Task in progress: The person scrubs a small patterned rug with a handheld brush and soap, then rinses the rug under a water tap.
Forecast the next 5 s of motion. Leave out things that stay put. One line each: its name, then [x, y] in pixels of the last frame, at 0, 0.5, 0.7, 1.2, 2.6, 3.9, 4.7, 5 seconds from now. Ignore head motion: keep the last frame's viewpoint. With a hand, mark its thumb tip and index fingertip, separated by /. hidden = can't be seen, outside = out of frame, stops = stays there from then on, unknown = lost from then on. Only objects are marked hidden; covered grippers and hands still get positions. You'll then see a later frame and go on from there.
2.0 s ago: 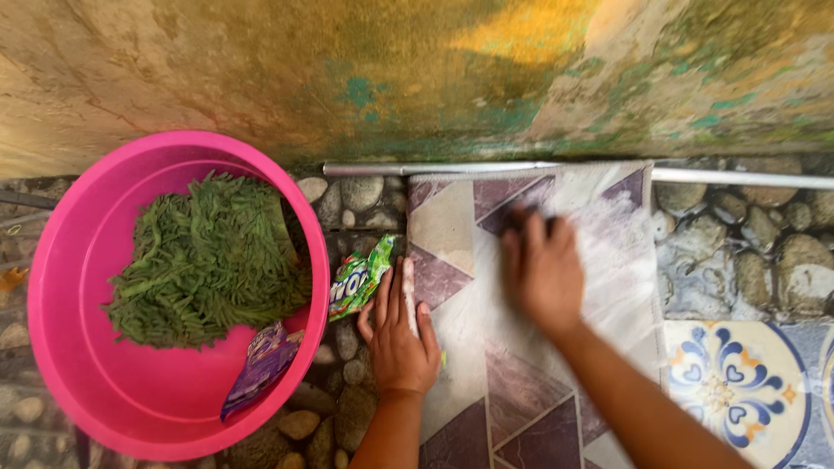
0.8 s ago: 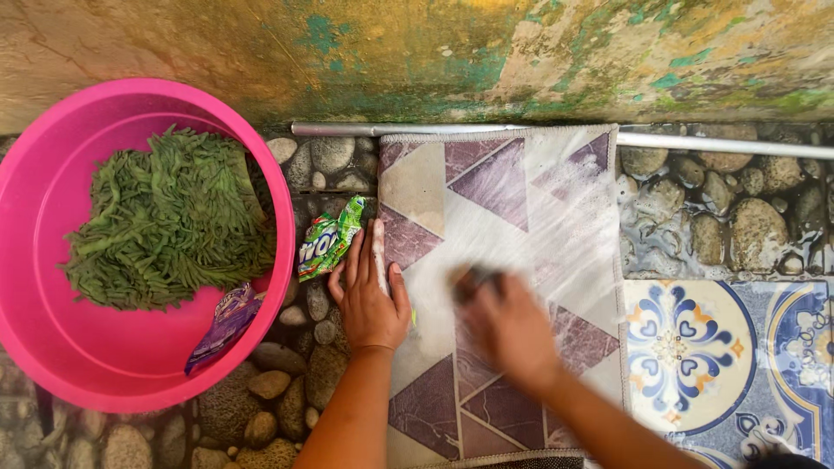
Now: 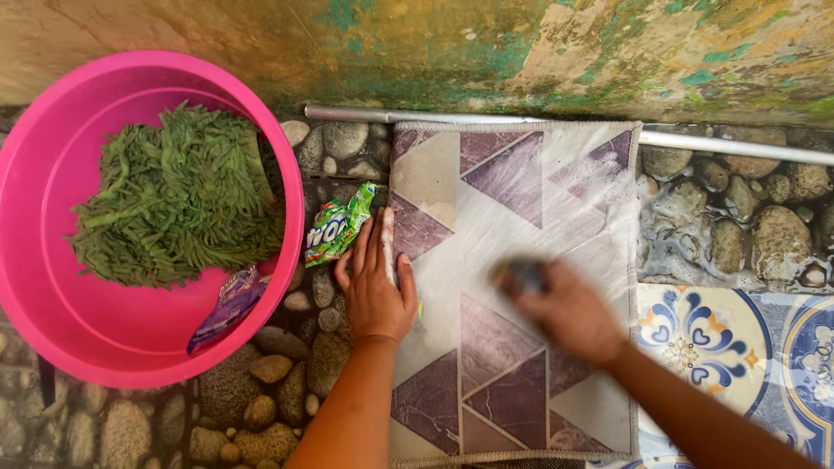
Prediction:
black handheld scrub brush: [521, 279] [504, 299] [619, 212] [597, 203] [428, 221] [443, 197] [612, 189] [501, 300]
right hand: [508, 293]/[498, 275] [508, 323]/[485, 306] [602, 212]/[619, 199] [578, 210]/[586, 185] [416, 244]/[411, 218] [437, 218]/[425, 197] [595, 202]/[599, 180] [502, 330]/[458, 311]

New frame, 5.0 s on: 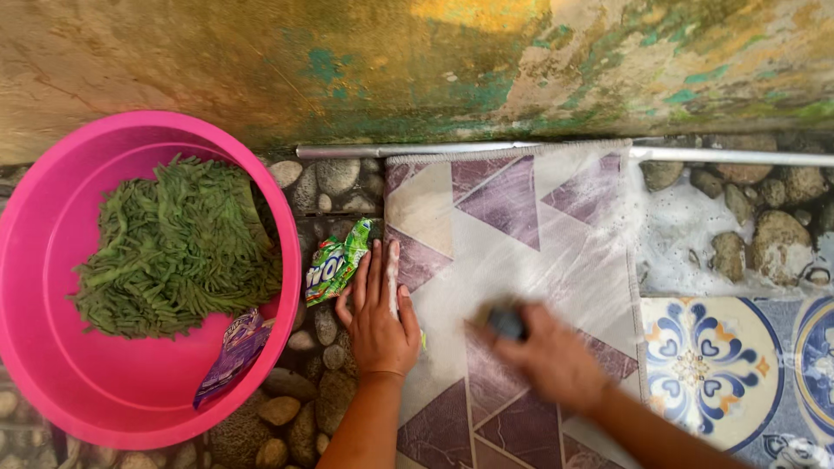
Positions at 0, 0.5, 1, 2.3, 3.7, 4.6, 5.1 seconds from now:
black handheld scrub brush: [506, 322] [481, 358] [477, 365] [438, 305] [498, 274] [570, 256] [512, 314]
left hand: [401, 288]/[391, 243] [400, 287]/[391, 242] [403, 289]/[391, 244] [384, 296]/[373, 252] [380, 301]/[377, 260] [375, 299]/[373, 256] [395, 296]/[380, 260]
right hand: [509, 352]/[462, 336] [477, 371]/[463, 366] [476, 376]/[464, 349] [439, 328]/[418, 313] [494, 278]/[493, 264] [550, 272]/[544, 225] [521, 339]/[485, 304]

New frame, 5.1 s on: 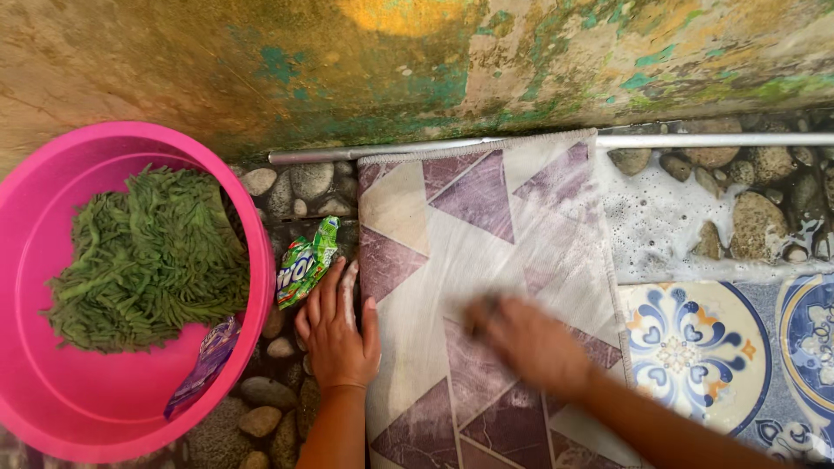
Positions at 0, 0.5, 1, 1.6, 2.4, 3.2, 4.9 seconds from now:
black handheld scrub brush: [485, 315] [444, 368] [430, 334] [452, 347] [573, 247] [485, 356] [477, 369]
left hand: [368, 300]/[352, 265] [391, 314]/[371, 270] [407, 317]/[403, 277] stops
right hand: [495, 340]/[458, 306] [448, 388]/[427, 368] [416, 359]/[424, 328] [439, 358]/[451, 326] [552, 263]/[561, 245] [467, 376]/[468, 368] [476, 396]/[459, 372]

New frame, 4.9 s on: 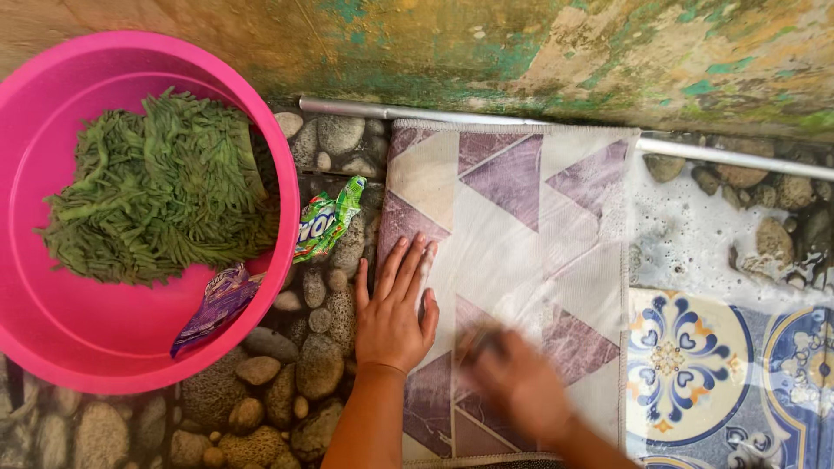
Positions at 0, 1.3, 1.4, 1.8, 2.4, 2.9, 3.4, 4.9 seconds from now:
black handheld scrub brush: [486, 347] [497, 271] [550, 211] [474, 306] [500, 247] [465, 244] [434, 260] [558, 239]
left hand: [427, 290]/[431, 243] [427, 291]/[429, 241] [426, 294]/[428, 245] [428, 290]/[430, 241] [431, 291]/[428, 243] [427, 291]/[401, 241] [425, 295]/[401, 243] [373, 267]/[378, 258]
right hand: [481, 373]/[468, 348] [480, 291]/[473, 281] [527, 216]/[537, 199] [449, 327]/[446, 307] [468, 278]/[458, 262] [425, 267]/[430, 250] [412, 278]/[424, 256] [482, 221]/[477, 184]

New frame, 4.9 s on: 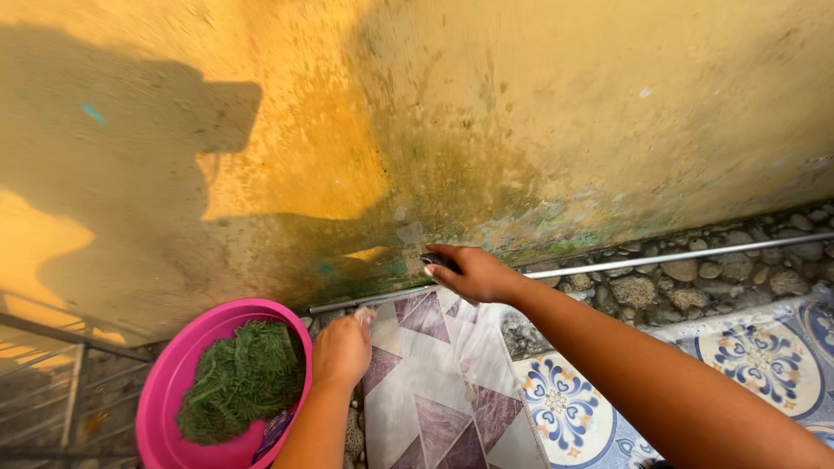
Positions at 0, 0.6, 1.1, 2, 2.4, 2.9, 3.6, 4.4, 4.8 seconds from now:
purple and white triangle-patterned rug: [440, 391] [440, 391] [468, 319] [470, 312] [439, 318] [426, 318] [489, 311] [468, 333] [445, 347]
black handheld scrub brush: [440, 263] [600, 306] [602, 285] [612, 298] [612, 298] [612, 298] hidden hidden [547, 324]
left hand: [368, 317]/[373, 313] [409, 292]/[401, 273] [428, 312]/[422, 296] [458, 277]/[433, 245] [422, 279]/[404, 233] [308, 305]/[281, 291] [432, 317]/[410, 278] [563, 267]/[489, 234] [466, 273]/[442, 266]
right hand: [432, 271]/[431, 249] [563, 275]/[562, 271] [514, 301]/[546, 285] [450, 250]/[451, 246] [437, 268]/[428, 279] [490, 195]/[492, 189] [607, 233]/[600, 209] [525, 279]/[516, 261] [529, 337]/[546, 292]

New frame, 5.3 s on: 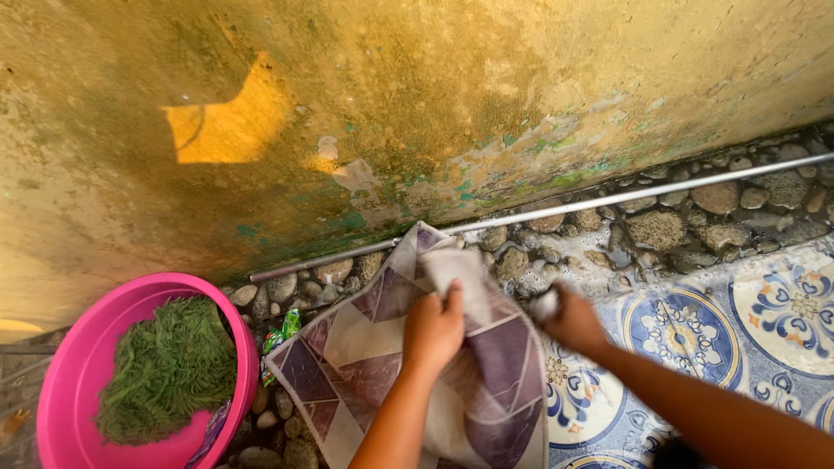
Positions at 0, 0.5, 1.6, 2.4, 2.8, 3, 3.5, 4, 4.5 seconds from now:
purple and white triangle-patterned rug: [417, 371] [446, 358] [450, 357] [441, 363] [450, 369] [448, 368] [441, 375] stops
black handheld scrub brush: [546, 306] [525, 276] [490, 310] [435, 332] [432, 342] [432, 363] [429, 330] [419, 330] [388, 352]
left hand: [459, 283]/[455, 300] [346, 310]/[351, 292] [361, 307]/[352, 290] [324, 299]/[309, 303] [397, 366]/[379, 352] [410, 392]/[374, 363] [415, 369]/[370, 317] [370, 364]/[352, 332] [372, 369]/[355, 335]
right hand: [534, 315]/[554, 288] [518, 297]/[526, 266] [486, 339]/[479, 302] [432, 357]/[399, 337] [441, 367]/[401, 353] [438, 396]/[426, 368] [444, 344]/[437, 314] [421, 359]/[421, 324] [398, 340]/[394, 336]

